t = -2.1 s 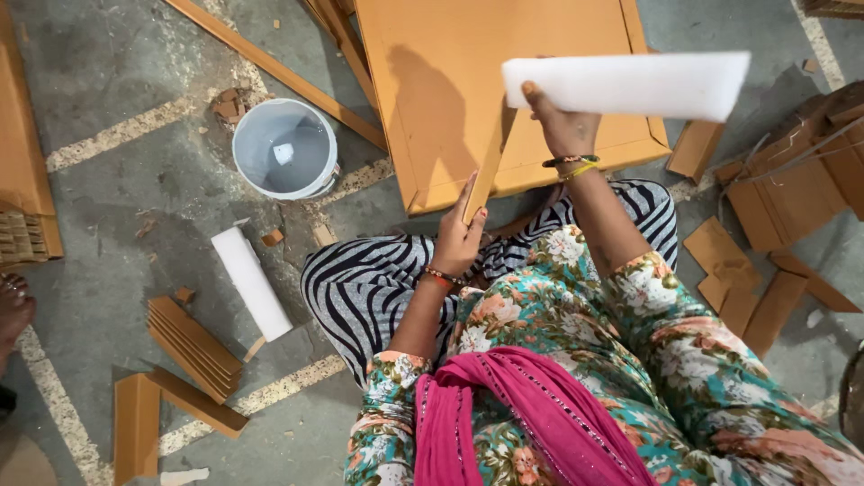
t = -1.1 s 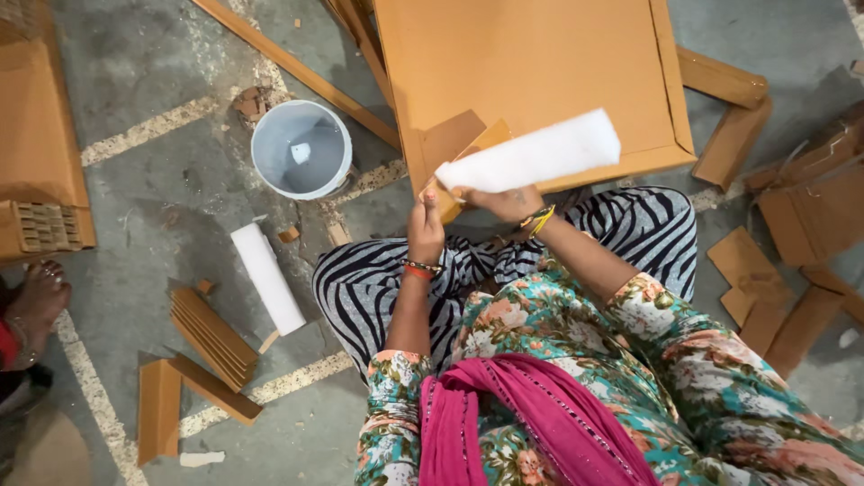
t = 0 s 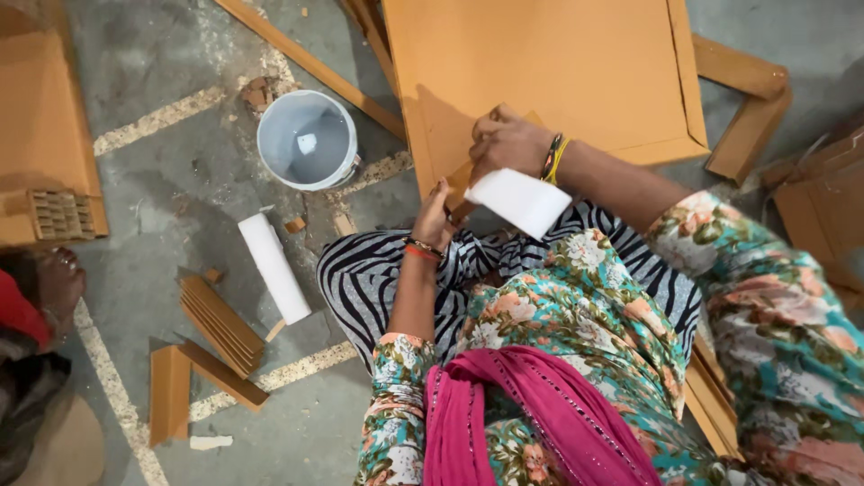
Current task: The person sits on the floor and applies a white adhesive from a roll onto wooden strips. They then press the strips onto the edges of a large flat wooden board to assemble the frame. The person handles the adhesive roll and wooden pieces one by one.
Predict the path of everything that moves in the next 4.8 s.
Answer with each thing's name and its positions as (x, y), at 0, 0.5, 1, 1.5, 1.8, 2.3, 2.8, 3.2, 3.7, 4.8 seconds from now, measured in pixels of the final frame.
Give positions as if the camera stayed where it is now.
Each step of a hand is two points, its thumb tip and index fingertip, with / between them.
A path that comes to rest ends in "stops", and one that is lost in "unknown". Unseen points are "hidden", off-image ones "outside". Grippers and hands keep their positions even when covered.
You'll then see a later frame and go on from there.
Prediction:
white foam block: (518, 201) (820, 148) outside outside outside (714, 140) (627, 101) (653, 106) (686, 112) (667, 135)
short brown angled cardboard strip: (468, 182) (477, 156) (718, 120) (736, 152) stops
left hand: (439, 179)/(455, 184) (438, 181)/(460, 171) (702, 125)/(690, 129) (642, 165)/(641, 159) (332, 140)/(338, 136) (230, 209)/(218, 199) (187, 269)/(186, 267) (187, 247)/(184, 250) (288, 216)/(280, 224) (291, 232)/(290, 239)
right hand: (494, 187)/(479, 187) (725, 152)/(739, 133) (811, 298)/(814, 302) (828, 267)/(825, 277) outside (741, 152)/(729, 151) (663, 114)/(651, 113) (661, 120)/(657, 122) (661, 124)/(665, 118) (627, 144)/(620, 142)

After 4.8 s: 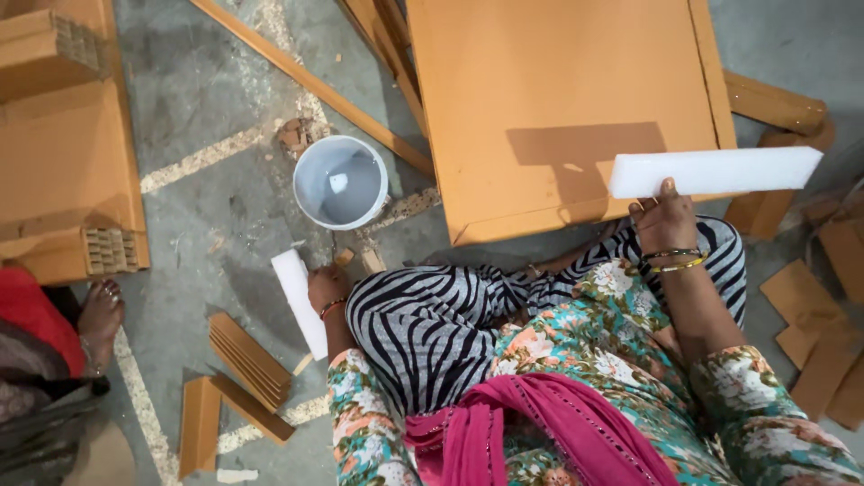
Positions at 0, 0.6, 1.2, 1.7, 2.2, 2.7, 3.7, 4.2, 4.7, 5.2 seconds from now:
white foam block: (714, 171) (702, 173) (698, 160) (699, 160) (697, 157) (709, 159) (689, 170) (508, 110) (348, 161) (330, 120)
small brown cardboard piece: (344, 257) hidden hidden hidden hidden (307, 271) hidden hidden (512, 175) (464, 179)
left hand: (334, 265)/(332, 271) (355, 255)/(341, 241) (361, 241)/(358, 235) (358, 246)/(356, 239) (356, 245)/(355, 242) (343, 271)/(317, 268) (516, 193)/(511, 191) (512, 198)/(490, 189) (522, 198)/(502, 178) (471, 189)/(448, 177)
right hand: (672, 180)/(664, 177) (659, 183)/(653, 180) (658, 173)/(648, 167) (661, 172)/(651, 170) (657, 172)/(648, 173) (675, 175)/(661, 167) (646, 186)/(643, 186) (482, 158)/(482, 150) (367, 173)/(365, 158) (363, 152)/(349, 104)

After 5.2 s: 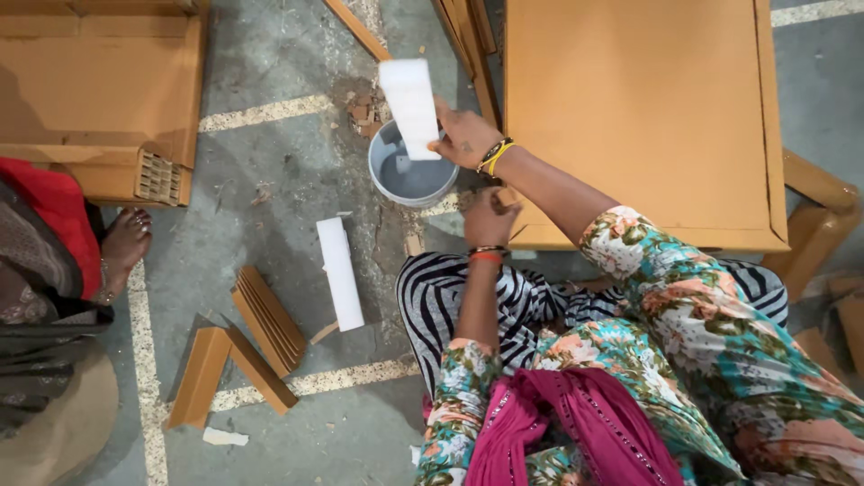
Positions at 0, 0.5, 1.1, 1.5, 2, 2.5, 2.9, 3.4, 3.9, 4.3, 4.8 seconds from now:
white foam block: (410, 108) (440, 105) (499, 118) (534, 138) (510, 231) (519, 232) (482, 221) (495, 95) (495, 187) (475, 247) (454, 126)
small brown cardboard piece: (505, 198) (443, 198) (439, 202) (436, 194) (439, 185) (441, 186) (443, 187) (439, 197) (437, 197) (435, 197) (388, 207)
left hand: (520, 206)/(499, 191) (459, 204)/(436, 185) (449, 200)/(440, 181) (434, 204)/(436, 177) (444, 205)/(446, 180) (453, 206)/(450, 183) (446, 200)/(435, 173) (448, 206)/(432, 177) (445, 208)/(424, 184) (444, 208)/(426, 185) (392, 228)/(373, 198)
right hand: (433, 146)/(432, 98) (485, 143)/(487, 114) (477, 179)/(477, 164) (488, 181)/(482, 158) (494, 211)/(474, 191) (506, 221)/(482, 193) (492, 177)/(469, 172) (479, 166)/(475, 133) (484, 209)/(466, 187) (493, 210)/(466, 192) (449, 160)/(449, 139)

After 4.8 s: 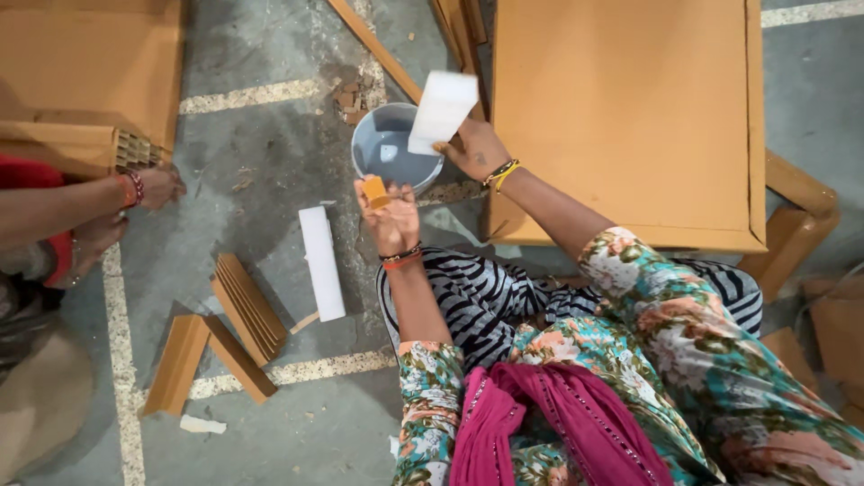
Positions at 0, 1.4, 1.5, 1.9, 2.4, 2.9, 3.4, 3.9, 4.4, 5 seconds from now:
white foam block: (441, 112) (449, 164) stops
small brown cardboard piece: (374, 192) (582, 251) (591, 252) (621, 265) (614, 254) (613, 256) (610, 245) hidden hidden hidden
left hand: (379, 213)/(359, 183) (572, 261)/(576, 236) (584, 266)/(588, 242) (609, 282)/(612, 255) (602, 257)/(600, 247) (599, 248)/(585, 227) (597, 254)/(594, 242) (587, 256)/(584, 247) (585, 261)/(581, 250) (618, 237)/(632, 214)
right hand: (436, 145)/(436, 123) (587, 269)/(593, 240) (599, 273)/(603, 248) (628, 284)/(632, 264) (618, 259)/(612, 257) (613, 253)/(618, 247) (614, 238)/(617, 234) (616, 230)/(614, 233) (617, 235)/(619, 233) (621, 236)/(621, 235)

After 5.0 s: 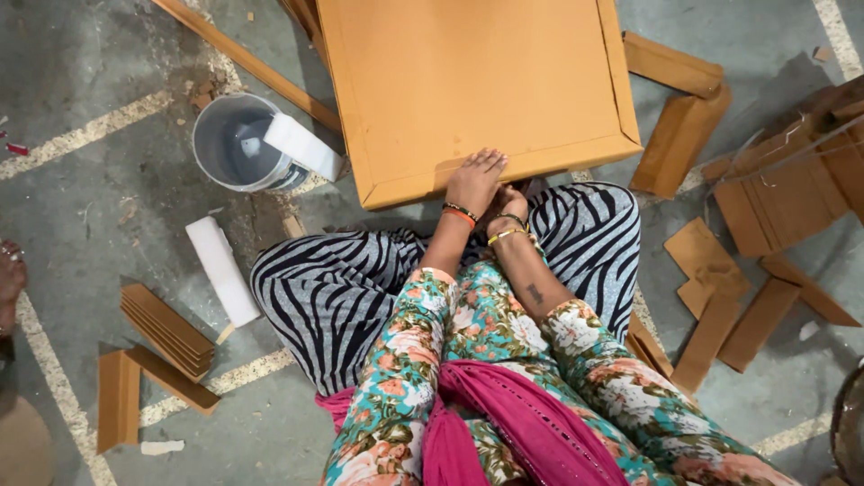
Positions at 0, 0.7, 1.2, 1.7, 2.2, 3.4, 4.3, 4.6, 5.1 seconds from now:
right hand: (506, 180)/(505, 180) (515, 163)/(499, 155) (514, 168)/(503, 163) (512, 166)/(502, 165) (513, 163)/(501, 165) (514, 163)/(501, 163) (514, 161)/(505, 169) (513, 162)/(501, 167) (511, 165)/(496, 164)

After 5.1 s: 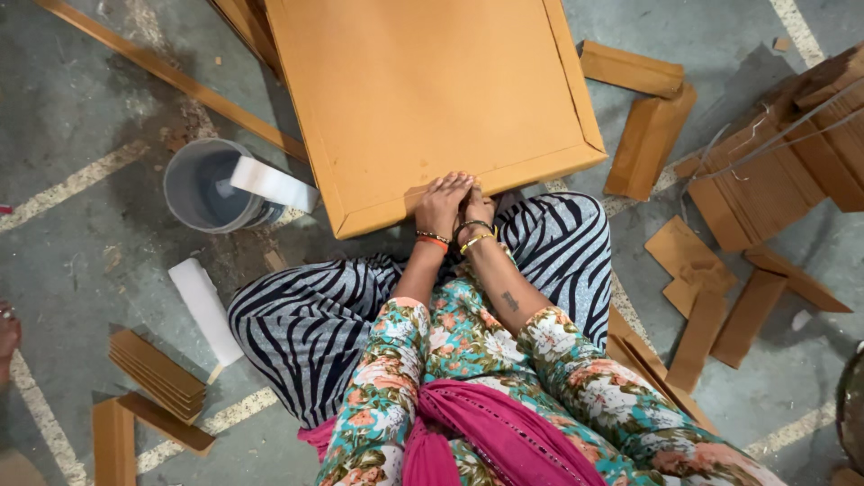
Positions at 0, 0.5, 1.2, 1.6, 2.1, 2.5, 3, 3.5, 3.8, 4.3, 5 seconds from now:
left hand: (459, 195)/(469, 178) (460, 194)/(468, 178) (459, 194)/(468, 178) (458, 193)/(467, 178) (458, 194)/(467, 178) (458, 194)/(466, 177) (458, 193)/(467, 177) (458, 196)/(467, 177) (466, 203)/(469, 176) (465, 209)/(469, 179) (439, 227)/(445, 229)
right hand: (477, 179)/(463, 179) (478, 177)/(469, 186) (476, 178)/(463, 181) (476, 178)/(463, 180) (476, 178)/(464, 181) (476, 178)/(464, 180) (477, 178)/(466, 184) (484, 187)/(466, 187) (462, 208)/(447, 210) (476, 201)/(467, 199) (652, 239)/(660, 236)

